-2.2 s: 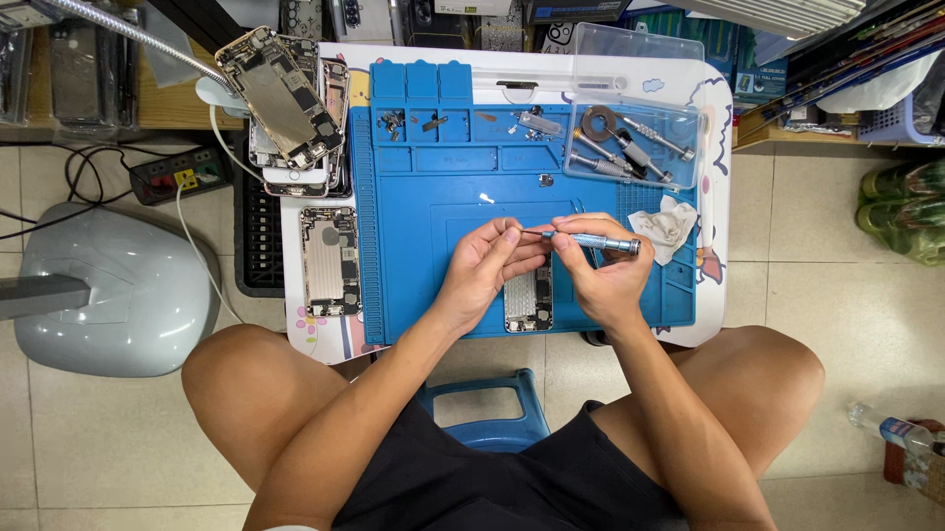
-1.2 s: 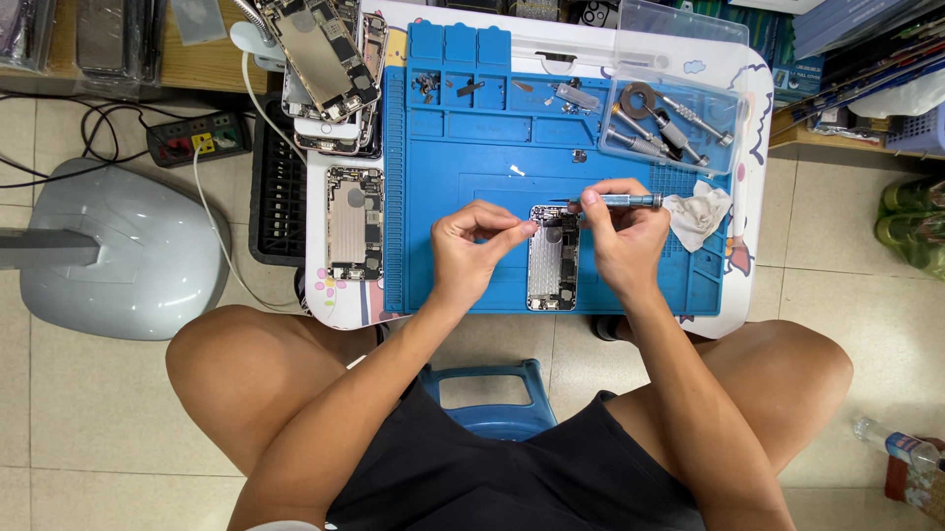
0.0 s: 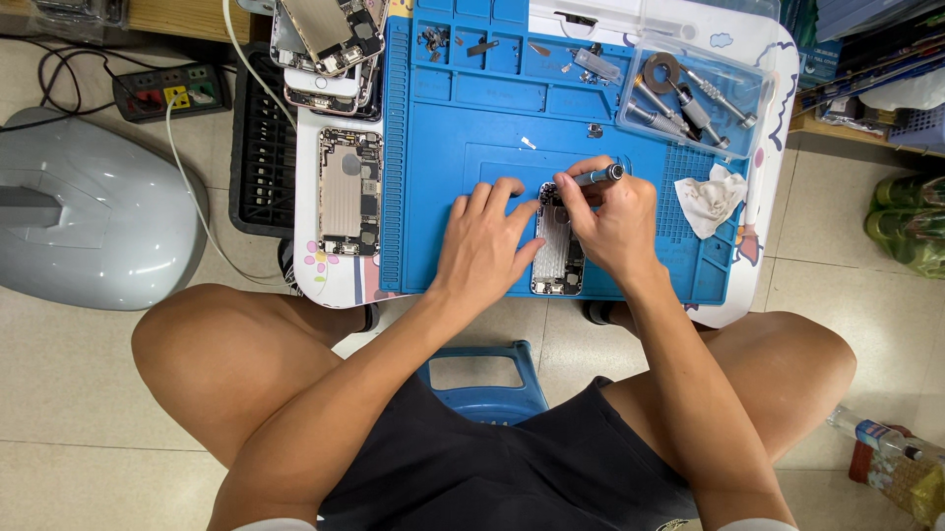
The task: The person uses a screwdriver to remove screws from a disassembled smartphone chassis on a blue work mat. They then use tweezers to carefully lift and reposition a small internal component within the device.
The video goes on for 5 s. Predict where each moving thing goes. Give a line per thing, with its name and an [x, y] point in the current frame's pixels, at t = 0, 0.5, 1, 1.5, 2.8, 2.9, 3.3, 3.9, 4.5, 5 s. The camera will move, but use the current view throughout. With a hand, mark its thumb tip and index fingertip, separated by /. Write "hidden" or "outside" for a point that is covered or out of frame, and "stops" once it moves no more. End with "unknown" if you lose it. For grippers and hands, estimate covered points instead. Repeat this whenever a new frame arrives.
right hand: [560, 175]/[569, 179] [552, 173]/[564, 176] [570, 161]/[567, 152] [571, 173]/[558, 167] [570, 166]/[569, 155] [573, 176]/[563, 163] [565, 176]/[555, 158] [566, 169]/[567, 165] stops

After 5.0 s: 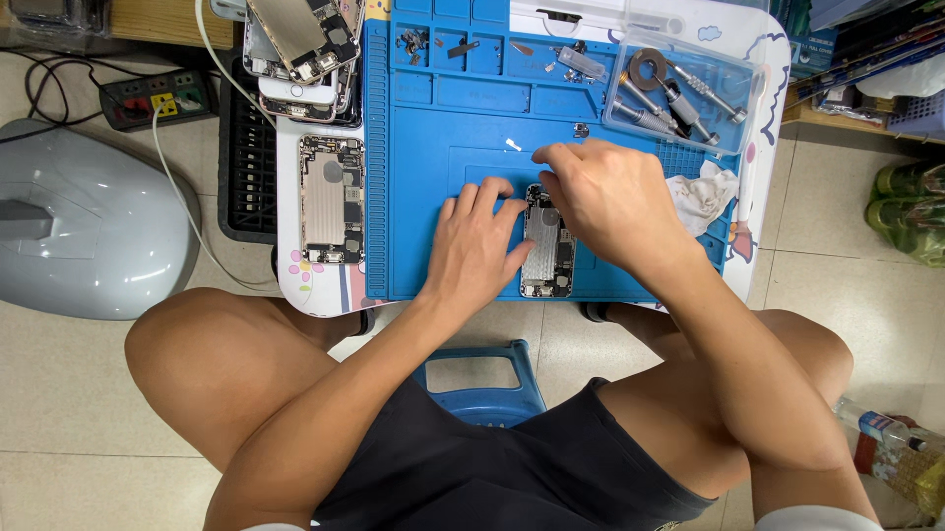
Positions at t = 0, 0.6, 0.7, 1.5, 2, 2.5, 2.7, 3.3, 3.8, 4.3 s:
blue and silver precision screwdriver: hidden hidden [554, 154] hidden hidden hidden hidden [730, 145] [705, 118] [697, 108]
left hand: [527, 243]/[519, 210] [526, 243]/[520, 209] [527, 244]/[520, 209] [528, 242]/[519, 209] [530, 238]/[520, 207] [534, 237]/[518, 206] [534, 234]/[523, 188] [540, 225]/[536, 194] [532, 182]/[531, 183] [504, 129]/[500, 133]
right hand: [554, 174]/[552, 165] [557, 171]/[561, 173] [557, 166]/[563, 164] [550, 173]/[548, 162] [558, 175]/[549, 158] [554, 175]/[559, 181] [563, 172]/[565, 164] [715, 143]/[721, 145] [691, 121]/[696, 121] [707, 131]/[698, 126]

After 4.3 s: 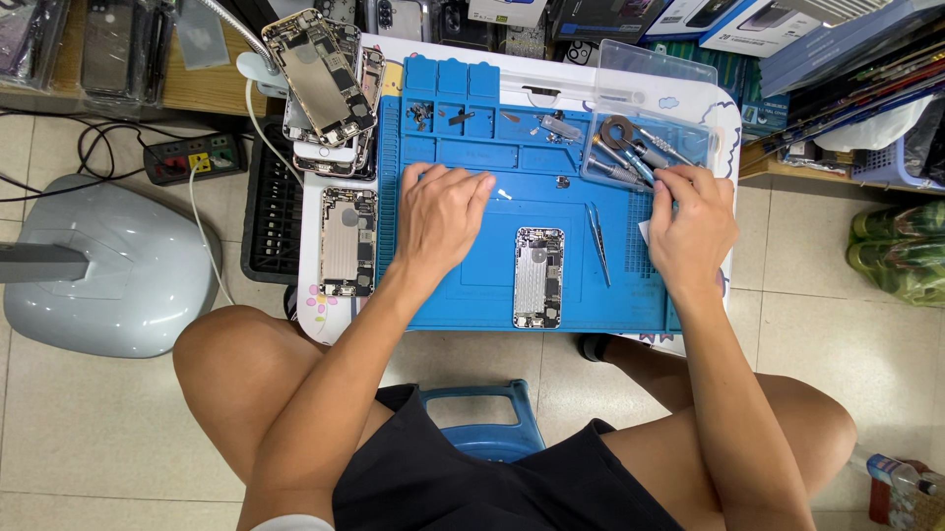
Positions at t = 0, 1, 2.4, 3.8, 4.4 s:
crumpled white tissue: [647, 232] [581, 315] [641, 170] [674, 87] [674, 87]
left hand: [492, 181]/[489, 185] [572, 293]/[589, 286] [539, 257]/[551, 239] [509, 234]/[517, 220] [483, 237]/[480, 216]
right hand: [663, 182]/[657, 178] [577, 287]/[588, 302] [663, 164]/[655, 165] [678, 184]/[685, 166] [608, 240]/[620, 232]

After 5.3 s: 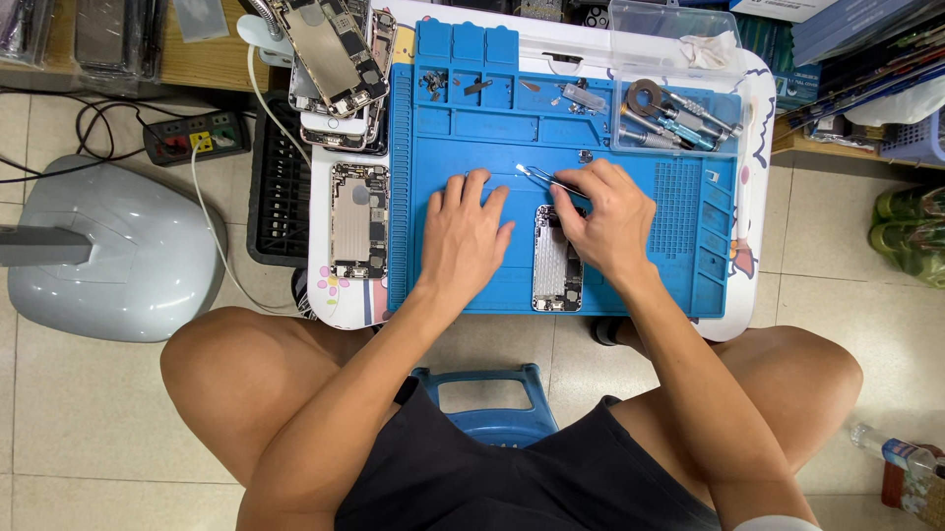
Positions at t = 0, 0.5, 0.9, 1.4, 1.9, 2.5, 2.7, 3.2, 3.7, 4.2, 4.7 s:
curved metal tweezers: [558, 183] [555, 186] [558, 188] [556, 187] [574, 220] [583, 228] [616, 213] [585, 227] stops
tiny silver-white phone component: [521, 168] [521, 168] [521, 168] [523, 174] [539, 201] [552, 205] [553, 208] [557, 216] [558, 222] stops
left hand: [509, 225]/[502, 194] [508, 225]/[501, 194] [508, 225]/[501, 194] [508, 224]/[501, 194] [540, 210]/[534, 178] [559, 215]/[554, 186] [559, 218]/[556, 189] [560, 231]/[560, 200] stops
right hand: [555, 183]/[557, 179] [554, 187]/[554, 182] [560, 186]/[559, 184] [560, 185]/[558, 184] [569, 222]/[565, 218] [581, 233]/[574, 228] [626, 209]/[604, 202] [574, 227]/[563, 223] stops

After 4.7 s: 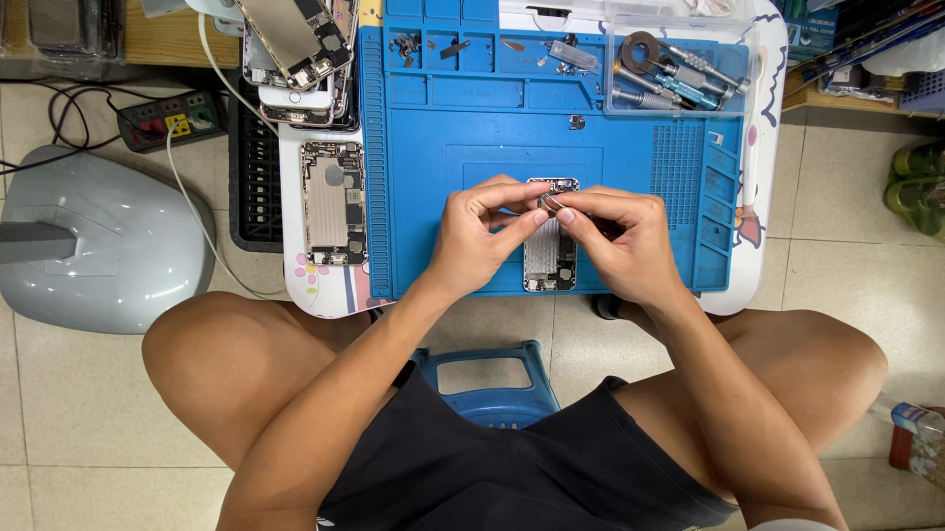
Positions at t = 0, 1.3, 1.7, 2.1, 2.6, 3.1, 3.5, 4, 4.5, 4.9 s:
left hand: [545, 215]/[547, 181] [542, 213]/[538, 182] [541, 212]/[537, 182] [541, 215]/[535, 184] [542, 217]/[536, 184] [540, 215]/[532, 183] [544, 217]/[535, 184] [542, 217]/[535, 184] [538, 223]/[530, 191] [532, 226]/[528, 195]
right hand: [561, 206]/[542, 201] [553, 204]/[538, 201] [553, 205]/[538, 202] [551, 207]/[537, 203] [552, 209]/[537, 207] [551, 208]/[536, 204] [554, 208]/[537, 206] [552, 213]/[535, 209] [545, 217]/[530, 213] [541, 219]/[526, 213]

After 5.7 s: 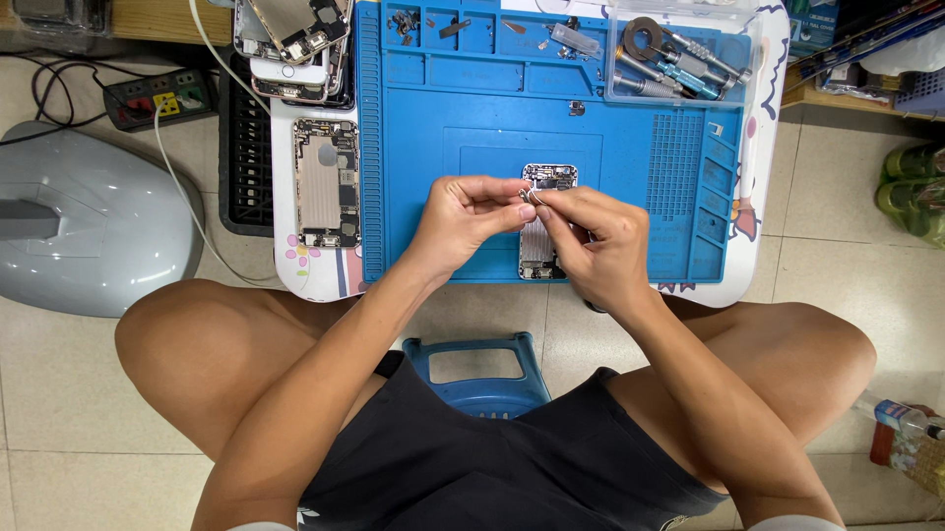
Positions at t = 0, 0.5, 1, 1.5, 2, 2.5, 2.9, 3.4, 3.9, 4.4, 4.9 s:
curved metal tweezers: [555, 212] [557, 213] [556, 210] [552, 210] [554, 209] [551, 206] [552, 201] [574, 185] [577, 204] [581, 201] [562, 203]
left hand: [531, 213]/[528, 182] [535, 214]/[529, 182] [536, 211]/[530, 179] [534, 211]/[528, 179] [534, 210]/[530, 179] [532, 207]/[526, 177] [532, 204]/[526, 175] [529, 190]/[528, 163] [534, 195]/[538, 183] [547, 207]/[552, 201] [537, 200]/[541, 191]
right hand: [543, 201]/[525, 196] [546, 203]/[527, 200] [545, 200]/[528, 197] [541, 200]/[524, 198] [542, 199]/[527, 195] [541, 198]/[526, 196] [543, 189]/[528, 185] [560, 179]/[557, 172] [544, 188]/[536, 189] [541, 189]/[537, 198] [551, 195]/[526, 178]

